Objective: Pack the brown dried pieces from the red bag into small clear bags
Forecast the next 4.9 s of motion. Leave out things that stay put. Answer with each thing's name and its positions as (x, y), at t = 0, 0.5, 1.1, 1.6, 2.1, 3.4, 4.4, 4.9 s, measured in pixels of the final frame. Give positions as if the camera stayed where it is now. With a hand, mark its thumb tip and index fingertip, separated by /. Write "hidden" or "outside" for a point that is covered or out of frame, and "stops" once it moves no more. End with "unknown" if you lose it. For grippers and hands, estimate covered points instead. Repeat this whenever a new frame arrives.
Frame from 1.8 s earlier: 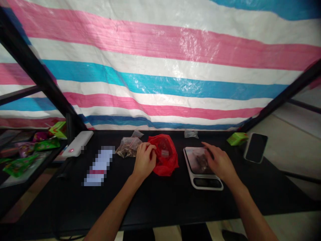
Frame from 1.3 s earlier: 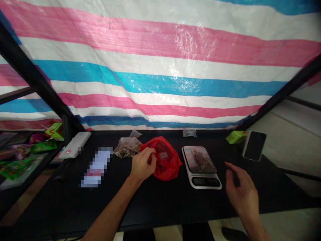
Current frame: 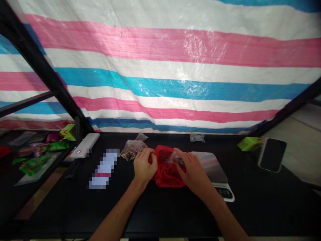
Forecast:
red plastic bag: (169, 168) (168, 167) (171, 165) (172, 164) (169, 166) (173, 163) stops
small clear zip bag: (177, 159) (184, 159) (208, 166) (208, 166) (208, 165) (160, 153) stops
left hand: (152, 154)/(155, 154) (153, 154)/(156, 155) (153, 154)/(156, 155) (153, 154)/(157, 155) (153, 154)/(157, 155) (153, 150)/(159, 150) (158, 151)/(162, 151) (158, 150)/(161, 151)
right hand: (178, 163)/(174, 150) (182, 162)/(181, 152) (241, 165)/(240, 159) (244, 169)/(241, 166) (205, 168)/(206, 154) (165, 148)/(166, 145) (164, 148)/(165, 141) (164, 148)/(167, 140)

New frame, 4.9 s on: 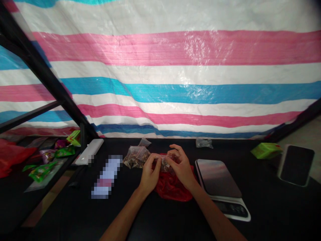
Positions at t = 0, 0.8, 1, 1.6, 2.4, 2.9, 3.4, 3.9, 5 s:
small clear zip bag: (165, 163) (165, 164) (165, 164) (166, 164) (140, 153) (136, 151) stops
small clear zip bag: (204, 143) (204, 143) (204, 143) (204, 143) (204, 143) (205, 143) (205, 148) (176, 149) (152, 159)
left hand: (161, 159)/(164, 160) (163, 160)/(165, 161) (162, 159)/(163, 161) (162, 159)/(162, 160) (135, 150)/(132, 150) (134, 152)/(130, 147) (148, 159)/(149, 155) (167, 168)/(162, 151) (155, 158)/(155, 151)
right hand: (167, 157)/(170, 147) (166, 158)/(167, 147) (166, 159)/(167, 147) (167, 158)/(169, 148) (190, 144)/(189, 138) (200, 146)/(203, 144) (202, 150)/(207, 146) (178, 151)/(176, 147) (176, 169)/(169, 161)

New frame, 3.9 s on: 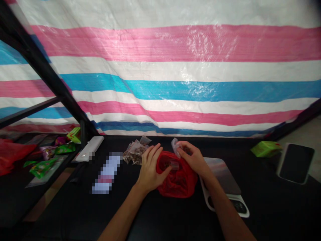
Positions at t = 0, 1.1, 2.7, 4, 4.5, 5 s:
red plastic bag: (176, 175) (176, 175) (178, 168) (176, 170) stops
small clear zip bag: (176, 147) (151, 155) (155, 155) (154, 155) (151, 156) (157, 158)
small clear plastic cup: (175, 165) (174, 161) (176, 162) (177, 162) (174, 158) (173, 163)
left hand: (167, 165)/(162, 148) (155, 156)/(156, 148) (167, 165)/(166, 155) (166, 164)/(165, 157) (163, 162)/(162, 156) (162, 162)/(160, 159)
right hand: (178, 149)/(177, 145) (176, 166)/(169, 159) (184, 166)/(176, 160) (182, 165)/(174, 159) (177, 162)/(171, 154) (182, 165)/(174, 160)

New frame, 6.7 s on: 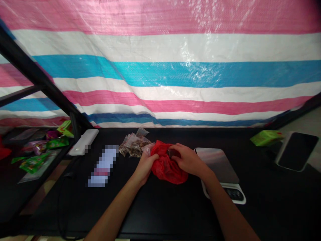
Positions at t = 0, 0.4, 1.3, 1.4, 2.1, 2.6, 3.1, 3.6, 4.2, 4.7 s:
red plastic bag: (169, 164) (175, 162) (172, 167) (172, 167) (172, 167) (170, 160) (172, 164) (171, 165) (173, 168) (170, 163)
small clear zip bag: (147, 150) (155, 152) (156, 155) (157, 155) (158, 156) (153, 155) (153, 151) (153, 151) (157, 154) (153, 151)
small clear plastic cup: (173, 153) (176, 147) (166, 153) (163, 154) (162, 154) (179, 150) (176, 148) (173, 150) (171, 152) (173, 148)
left hand: (161, 156)/(161, 146) (161, 152)/(159, 145) (160, 154)/(159, 149) (159, 155)/(160, 150) (161, 156)/(162, 153) (158, 151)/(157, 150) (159, 154)/(156, 151) (162, 155)/(159, 151) (163, 159)/(163, 154) (158, 155)/(158, 150)
right hand: (174, 156)/(167, 150) (178, 152)/(172, 145) (168, 159)/(164, 152) (164, 161)/(162, 153) (164, 156)/(163, 150) (185, 151)/(178, 150) (182, 150)/(176, 148) (182, 152)/(174, 151) (176, 154)/(167, 148) (179, 150)/(172, 145)

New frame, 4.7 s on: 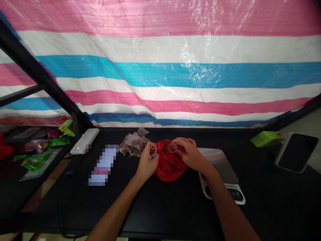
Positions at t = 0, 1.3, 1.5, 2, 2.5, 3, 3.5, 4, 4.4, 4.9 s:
red plastic bag: (170, 163) (167, 161) (166, 161) (167, 160) (174, 161) (177, 156) (177, 156) (177, 156) (174, 152) (172, 152)
small clear zip bag: (152, 151) (152, 148) (152, 148) (154, 146) (158, 152) (157, 152) (160, 154) (167, 171) (165, 165) (162, 161)
small clear plastic cup: (173, 148) (174, 147) (174, 146) (175, 147) (173, 147) (173, 146) (163, 149) (186, 146) (176, 152) (172, 153)
left hand: (157, 155)/(158, 150) (158, 157)/(161, 148) (158, 158)/(161, 148) (158, 156)/(161, 148) (161, 154)/(160, 149) (163, 152)/(161, 149) (165, 153)/(164, 147) (171, 169)/(171, 163) (168, 166)/(168, 163) (163, 165)/(164, 160)
right hand: (179, 150)/(171, 145) (178, 149)/(173, 143) (178, 149)/(173, 144) (179, 150)/(172, 143) (178, 150)/(174, 142) (176, 150)/(174, 142) (171, 151)/(161, 144) (192, 149)/(181, 144) (182, 153)/(172, 152) (179, 155)/(170, 153)

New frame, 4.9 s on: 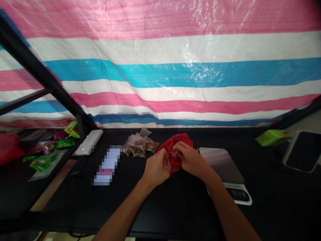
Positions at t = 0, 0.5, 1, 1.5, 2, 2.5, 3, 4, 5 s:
red plastic bag: (176, 151) (176, 152) (175, 150) (175, 149) (172, 151) (165, 149) stops
small clear zip bag: (166, 161) (163, 158) (165, 166) (165, 166) (165, 160) (171, 170) (167, 161) (165, 160) (163, 157)
small clear plastic cup: (175, 153) (174, 149) (179, 144) (178, 148) (177, 148) (179, 152) (174, 153) (180, 139) (173, 152)
left hand: (166, 165)/(168, 160) (165, 163)/(168, 158) (165, 159)/(169, 159) (165, 160)/(170, 162) (164, 158)/(166, 157) (171, 165)/(173, 166) (167, 163)/(171, 161) (170, 160)/(170, 157) (167, 159)/(162, 148)
right hand: (183, 155)/(173, 152) (180, 153)/(172, 146) (185, 148)/(178, 141) (181, 151)/(175, 145) (181, 150)/(175, 143) (185, 155)/(175, 150) (180, 157)/(170, 150) (183, 142)/(181, 134) (172, 159)/(168, 150)

